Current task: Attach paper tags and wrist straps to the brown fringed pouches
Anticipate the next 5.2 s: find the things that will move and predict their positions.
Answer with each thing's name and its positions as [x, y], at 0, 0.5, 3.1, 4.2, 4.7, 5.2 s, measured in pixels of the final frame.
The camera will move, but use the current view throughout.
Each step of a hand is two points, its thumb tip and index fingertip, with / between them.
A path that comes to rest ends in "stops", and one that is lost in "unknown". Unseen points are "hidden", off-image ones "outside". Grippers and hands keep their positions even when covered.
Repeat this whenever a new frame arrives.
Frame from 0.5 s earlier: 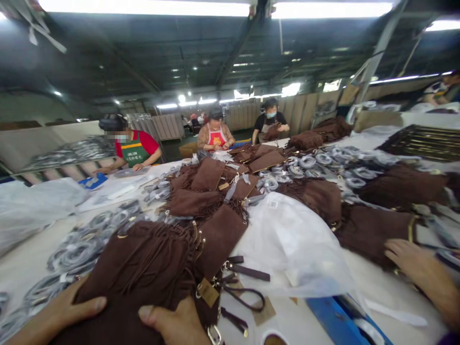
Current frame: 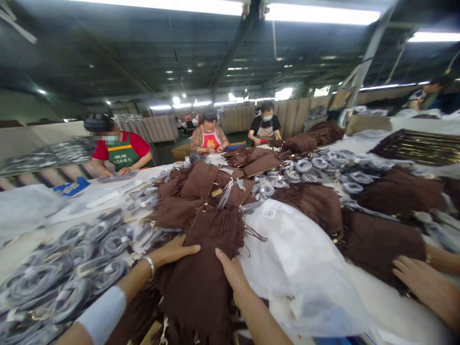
stack of brown fringed pouches: [203, 273] [206, 270] [134, 313] stops
brown fringed pouch: hidden hidden hidden [187, 239] [180, 233] [137, 203]
right hand: [219, 248]/[221, 242] [221, 241]/[214, 244] [183, 241]/[190, 234] [185, 209]/[190, 208] [177, 221]/[181, 222] [139, 178]/[146, 175]

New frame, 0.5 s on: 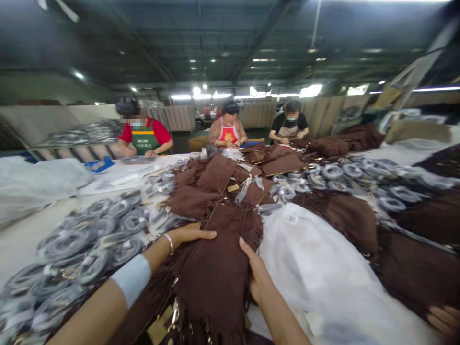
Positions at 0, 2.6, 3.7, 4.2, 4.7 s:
stack of brown fringed pouches: [216, 264] [148, 291] stops
brown fringed pouch: hidden hidden [202, 231] [197, 224] [165, 188]
right hand: [240, 240]/[231, 241] [202, 233]/[208, 227] [202, 200]/[207, 200] [195, 211]/[199, 212] [170, 163]/[176, 161]

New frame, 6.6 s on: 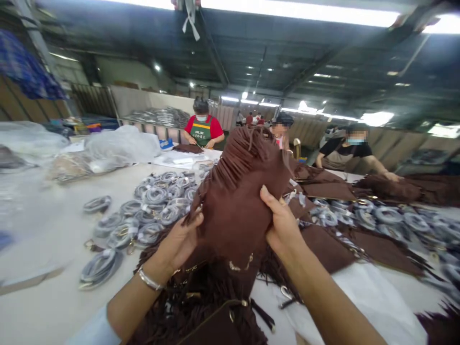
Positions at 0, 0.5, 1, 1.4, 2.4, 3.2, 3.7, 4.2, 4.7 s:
stack of brown fringed pouches: [208, 278] [208, 278] [208, 278] [208, 278] [208, 278] [208, 244] [219, 214] [237, 238] [253, 243]
brown fringed pouch: [241, 201] [210, 236] [210, 236] [210, 236] hidden hidden hidden hidden hidden
brown fringed pouch: [319, 251] [319, 251] [309, 249] [291, 218] [208, 239] hidden hidden hidden hidden
right hand: [266, 191]/[261, 185] [282, 259]/[284, 260] [323, 243]/[319, 243] [314, 212]/[313, 205] [239, 232]/[245, 237] [222, 230]/[222, 232] [237, 206]/[232, 207] [251, 230]/[246, 230] unknown

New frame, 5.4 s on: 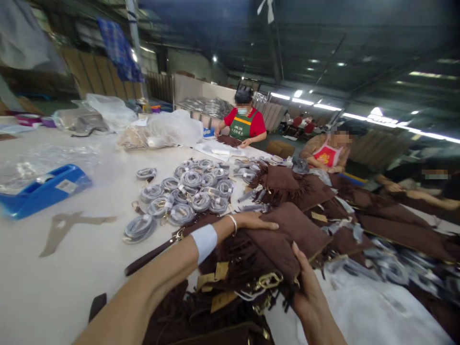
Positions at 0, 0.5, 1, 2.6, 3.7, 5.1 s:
stack of brown fringed pouches: [284, 241] [265, 213] [236, 255] [330, 145] [236, 258] [249, 246]
left hand: [280, 229]/[271, 224] [278, 176]/[270, 179] [233, 235]/[242, 233] [264, 214]/[248, 184] [192, 264]/[221, 250] outside
right hand: [290, 247]/[286, 243] [249, 219]/[250, 208] [240, 241]/[235, 243] [379, 143]/[368, 139] [240, 302]/[224, 264] outside

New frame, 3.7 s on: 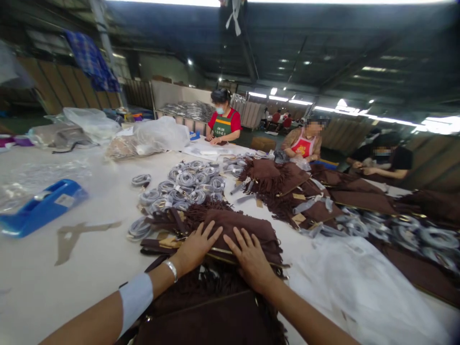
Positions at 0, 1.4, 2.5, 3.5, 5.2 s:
stack of brown fringed pouches: [234, 235] [242, 231] stops
pile of brown fringed pouches: [201, 316] outside [213, 340] outside [226, 287]
brown fringed pouch: hidden hidden [299, 292] [299, 292] [415, 253]
left hand: [199, 246]/[221, 230] outside outside outside [261, 310]/[262, 310]
right hand: [242, 266]/[225, 239] [258, 311]/[253, 305] outside outside [458, 269]/[436, 253]

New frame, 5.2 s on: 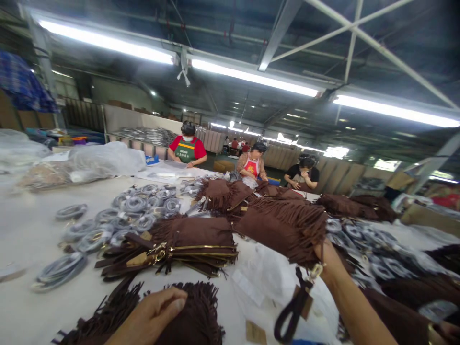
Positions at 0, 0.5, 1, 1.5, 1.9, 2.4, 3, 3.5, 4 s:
brown fringed pouch: [280, 228] [240, 241] [173, 259] [184, 241] [191, 215] [204, 225] stops
left hand: [181, 302]/[186, 305] [208, 249]/[204, 248] [150, 264]/[169, 267] unknown
right hand: [299, 232]/[296, 227] [259, 229]/[251, 218] [234, 241]/[242, 226] [221, 218]/[229, 211] [222, 218]/[225, 217] [227, 228]/[233, 227] [213, 241]/[217, 230] [212, 247]/[214, 234] outside

